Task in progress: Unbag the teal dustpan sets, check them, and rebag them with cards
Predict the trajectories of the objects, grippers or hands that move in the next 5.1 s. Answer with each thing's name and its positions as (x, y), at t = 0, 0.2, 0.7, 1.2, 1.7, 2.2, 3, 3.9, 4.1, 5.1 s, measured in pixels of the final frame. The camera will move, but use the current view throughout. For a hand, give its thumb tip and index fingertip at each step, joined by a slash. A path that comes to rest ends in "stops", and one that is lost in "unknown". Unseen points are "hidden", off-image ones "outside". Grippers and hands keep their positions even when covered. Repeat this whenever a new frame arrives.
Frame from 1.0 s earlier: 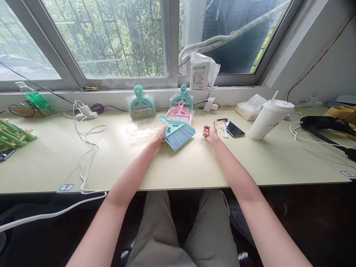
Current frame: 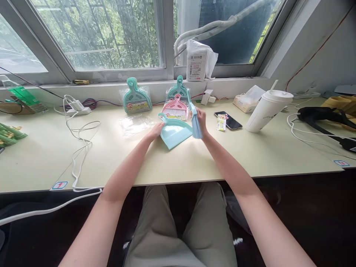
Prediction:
teal dustpan: (175, 134) (175, 137) (174, 138) (184, 135) (187, 136) (187, 136) (188, 136) (166, 119) stops
small teal brush: (195, 130) (202, 127) (202, 136) (203, 130) (189, 136) (188, 136) (189, 137) (167, 122) stops
colorful printed card: (221, 122) (221, 122) (221, 122) (221, 122) (221, 122) (221, 122) (221, 122) (194, 124) (194, 123) (191, 127)
left hand: (168, 122)/(169, 127) (164, 126)/(161, 130) (163, 127)/(162, 130) (172, 131)/(170, 137) (171, 133)/(176, 128) (171, 134)/(177, 135) (173, 127)/(177, 124) (159, 121)/(159, 120) stops

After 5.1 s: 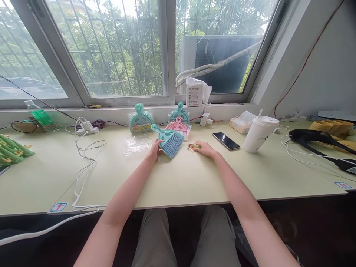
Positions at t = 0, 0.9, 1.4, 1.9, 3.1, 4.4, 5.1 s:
teal dustpan: (170, 140) (175, 139) (177, 141) (176, 138) (174, 142) (180, 137) (176, 135)
small teal brush: (171, 142) (175, 143) (176, 144) (176, 140) (174, 143) (180, 139) (177, 136)
colorful printed card: (193, 147) (184, 143) (184, 145) (181, 143) (180, 144) (186, 141) (182, 140)
clear plastic bag: (137, 146) (137, 146) (137, 146) (137, 146) (138, 145) (151, 133) (166, 126)
left hand: (164, 141)/(164, 139) (173, 145)/(172, 138) (178, 148)/(176, 138) (177, 148)/(174, 136) (151, 144)/(149, 140) (158, 140)/(163, 134) (164, 131)/(167, 131)
right hand: (193, 150)/(193, 144) (174, 150)/(174, 137) (176, 148)/(175, 136) (187, 139)/(196, 130) (182, 144)/(183, 142) (186, 142)/(188, 139) (182, 140)/(184, 138)

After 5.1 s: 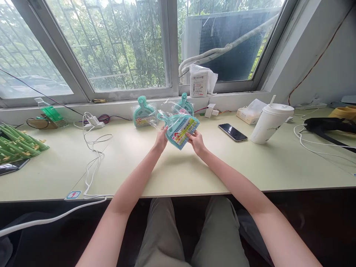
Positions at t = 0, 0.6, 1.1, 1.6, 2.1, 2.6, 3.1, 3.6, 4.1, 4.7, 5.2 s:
teal dustpan: (180, 127) (184, 123) (185, 125) (183, 126) (182, 127) (179, 128) (181, 125) (180, 122) (185, 119) stops
small teal brush: (180, 128) (184, 124) (185, 126) (184, 127) (183, 128) (181, 130) (182, 127) (181, 124) (185, 121) stops
colorful printed card: (185, 131) (189, 128) (189, 129) (188, 130) (188, 131) (187, 129) (187, 128) (186, 128) (190, 127) stops
clear plastic bag: (169, 118) (175, 118) (177, 120) (176, 122) (175, 124) (174, 126) (174, 122) (176, 119) (182, 120) (185, 121) (186, 120)
left hand: (167, 123)/(170, 123) (182, 133)/(178, 123) (181, 133)/(169, 121) (176, 134)/(177, 136) (177, 136)/(180, 137) (181, 138)/(187, 129) (182, 137)/(182, 126) (175, 127)/(172, 122) (182, 129)/(183, 125) (182, 131)/(182, 125) (185, 136)/(187, 129)
right hand: (186, 131)/(188, 130) (189, 129)/(191, 127) (189, 130)/(192, 128) (187, 131)/(191, 130) (185, 133)/(189, 130) (183, 134)/(187, 130) (185, 132)/(189, 129) (187, 130)/(190, 127) (190, 127)/(192, 126) stops

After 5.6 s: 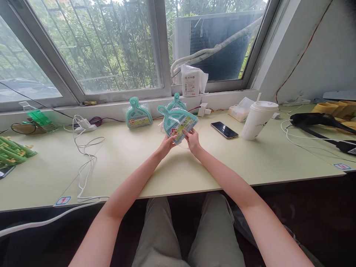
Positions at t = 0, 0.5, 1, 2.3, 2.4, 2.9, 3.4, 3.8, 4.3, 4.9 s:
teal dustpan: (178, 122) (175, 123) (176, 122) (177, 122) (177, 122) (176, 123) (177, 123) (166, 127) (170, 129) (173, 130)
small teal brush: (179, 124) (176, 124) (176, 123) (177, 124) (177, 124) (177, 125) (177, 125) (168, 128) (171, 131) (173, 132)
colorful printed card: (182, 129) (180, 129) (181, 127) (180, 128) (180, 128) (179, 129) (180, 130) (170, 131) (172, 133) (174, 134)
clear plastic bag: (177, 124) (175, 125) (176, 124) (177, 125) (177, 125) (177, 126) (177, 126) (170, 128) (171, 130) (173, 131)
left hand: (178, 136)/(178, 130) (171, 130)/(176, 127) (176, 134)/(179, 129) (174, 133)/(173, 130) (173, 133)/(173, 130) (173, 132)/(172, 129) (173, 133)/(171, 129) (162, 133)/(162, 130) (163, 135)/(165, 133) (166, 140)/(169, 136)
right hand: (182, 128)/(185, 127) (180, 129)/(183, 127) (180, 128)/(183, 126) (181, 131)/(183, 127) (181, 131)/(183, 127) (181, 132)/(183, 127) (184, 128)/(183, 130) (190, 132)/(187, 126) (184, 132)/(184, 132) (187, 128)/(189, 131)

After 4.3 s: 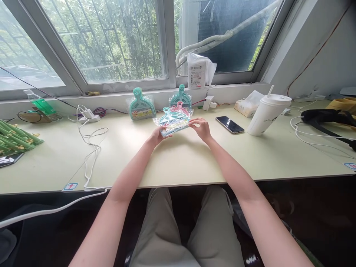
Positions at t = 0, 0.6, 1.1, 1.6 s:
teal dustpan: (174, 122) (176, 123) (178, 123) (185, 115)
small teal brush: (174, 123) (177, 124) (178, 124) (185, 116)
colorful printed card: (175, 126) (178, 127) (179, 128) (184, 120)
clear plastic bag: (175, 122) (177, 123) (178, 124) (185, 117)
left hand: (167, 127)/(168, 125) (170, 133)/(172, 128) (171, 135)/(174, 131) (175, 132)/(175, 123)
right hand: (188, 125)/(188, 125) (192, 121)/(193, 124) (190, 124)/(191, 121) (197, 123)/(196, 122)

